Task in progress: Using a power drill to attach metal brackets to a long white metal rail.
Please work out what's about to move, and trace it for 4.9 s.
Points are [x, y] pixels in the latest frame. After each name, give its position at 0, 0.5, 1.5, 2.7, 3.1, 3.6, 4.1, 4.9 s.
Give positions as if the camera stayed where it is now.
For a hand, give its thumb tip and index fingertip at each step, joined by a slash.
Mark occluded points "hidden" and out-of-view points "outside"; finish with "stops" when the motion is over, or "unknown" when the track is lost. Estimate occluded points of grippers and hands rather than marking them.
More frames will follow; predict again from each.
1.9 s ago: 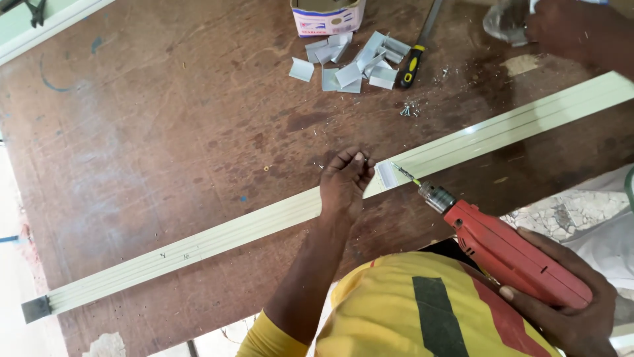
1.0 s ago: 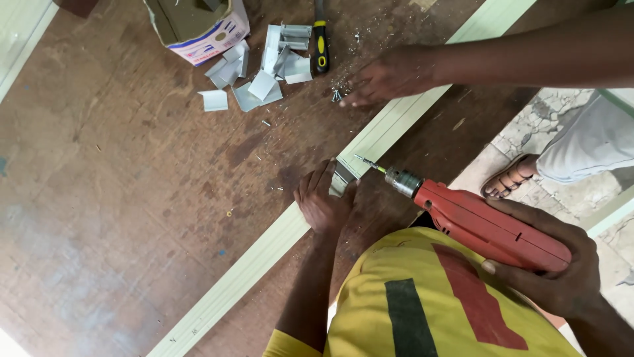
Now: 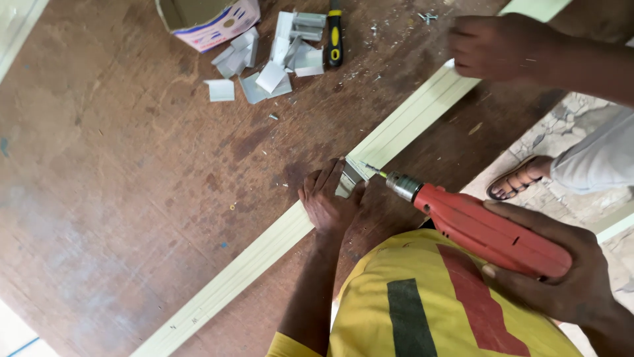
red power drill: [480, 228] [414, 215] [404, 209] [423, 203] [469, 213] [451, 206] [445, 206] [446, 210]
metal angle bracket: [352, 174] [350, 174] [344, 169] [348, 170] [360, 167] stops
small silver screw: [363, 164] [343, 178] hidden hidden hidden hidden hidden hidden
right hand: [494, 272]/[497, 206] [431, 249]/[418, 187] [415, 239]/[401, 175] [439, 234]/[411, 173] [472, 246]/[479, 191] [452, 239]/[455, 180] [446, 241]/[452, 184] [447, 243]/[454, 188]

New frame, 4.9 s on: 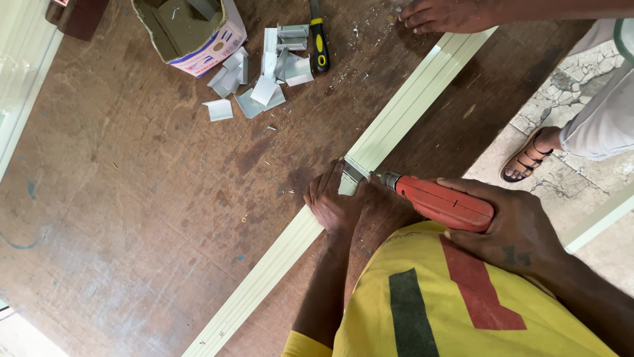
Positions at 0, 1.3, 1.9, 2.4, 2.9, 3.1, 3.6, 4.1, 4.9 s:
red power drill: [439, 202] [447, 205] [448, 202] [445, 207] [445, 213] [441, 209] [412, 231] [390, 237] [391, 235]
metal angle bracket: [354, 171] [343, 173] [343, 173] [338, 177] [334, 180] [333, 181] [349, 180] [355, 177] [354, 173]
small silver screw: [271, 128] hidden [282, 162] [316, 177] [314, 183] [307, 169] [335, 202] hidden hidden
left hand: [365, 180]/[339, 161] [278, 135]/[275, 138] [283, 162]/[288, 151] [306, 175]/[318, 175] [308, 184]/[317, 182] [338, 188]/[321, 172] [367, 195]/[328, 172] [366, 195]/[338, 167] [364, 183]/[342, 164]
right hand: [443, 236]/[446, 179] [447, 235]/[448, 187] [453, 237]/[453, 184] [457, 249]/[446, 183] [458, 254]/[449, 190] [448, 248]/[444, 184] [427, 263]/[413, 206] [411, 267]/[384, 201] [403, 268]/[370, 202]

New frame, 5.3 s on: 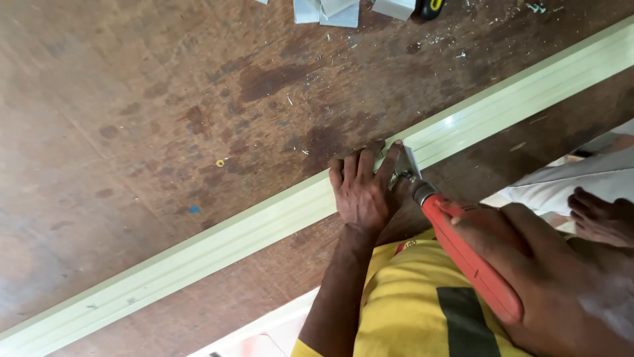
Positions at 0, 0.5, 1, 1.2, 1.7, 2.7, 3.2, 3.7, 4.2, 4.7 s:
red power drill: [471, 253] [466, 240] [451, 229] [467, 231] [558, 188] [564, 169] [594, 198] [610, 204] [629, 211] [603, 196]
long white metal rail: [307, 204] [307, 204] [307, 204] [318, 210] [388, 163] [428, 138] stops
metal angle bracket: [407, 164] [402, 158] [404, 171] [413, 174] [487, 118] [528, 91] stops
small silver screw: hidden hidden hidden hidden hidden hidden [435, 105] [468, 104] [505, 102] [515, 114]
left hand: [407, 182]/[394, 147] [406, 180]/[397, 145] [405, 185]/[390, 152] [402, 183]/[387, 153] [449, 137]/[435, 107] [444, 31]/[443, 28] [429, 101]/[430, 105] [458, 97]/[462, 104] [479, 113]/[472, 106] [508, 142]/[476, 88]
right hand: [486, 278]/[455, 213] [489, 270]/[458, 215] [482, 267]/[447, 182] [503, 272]/[458, 183] [577, 231]/[557, 163] [582, 209]/[558, 147] [593, 249]/[619, 182] [604, 252]/[630, 185] [616, 260]/outside [594, 237]/[631, 171]

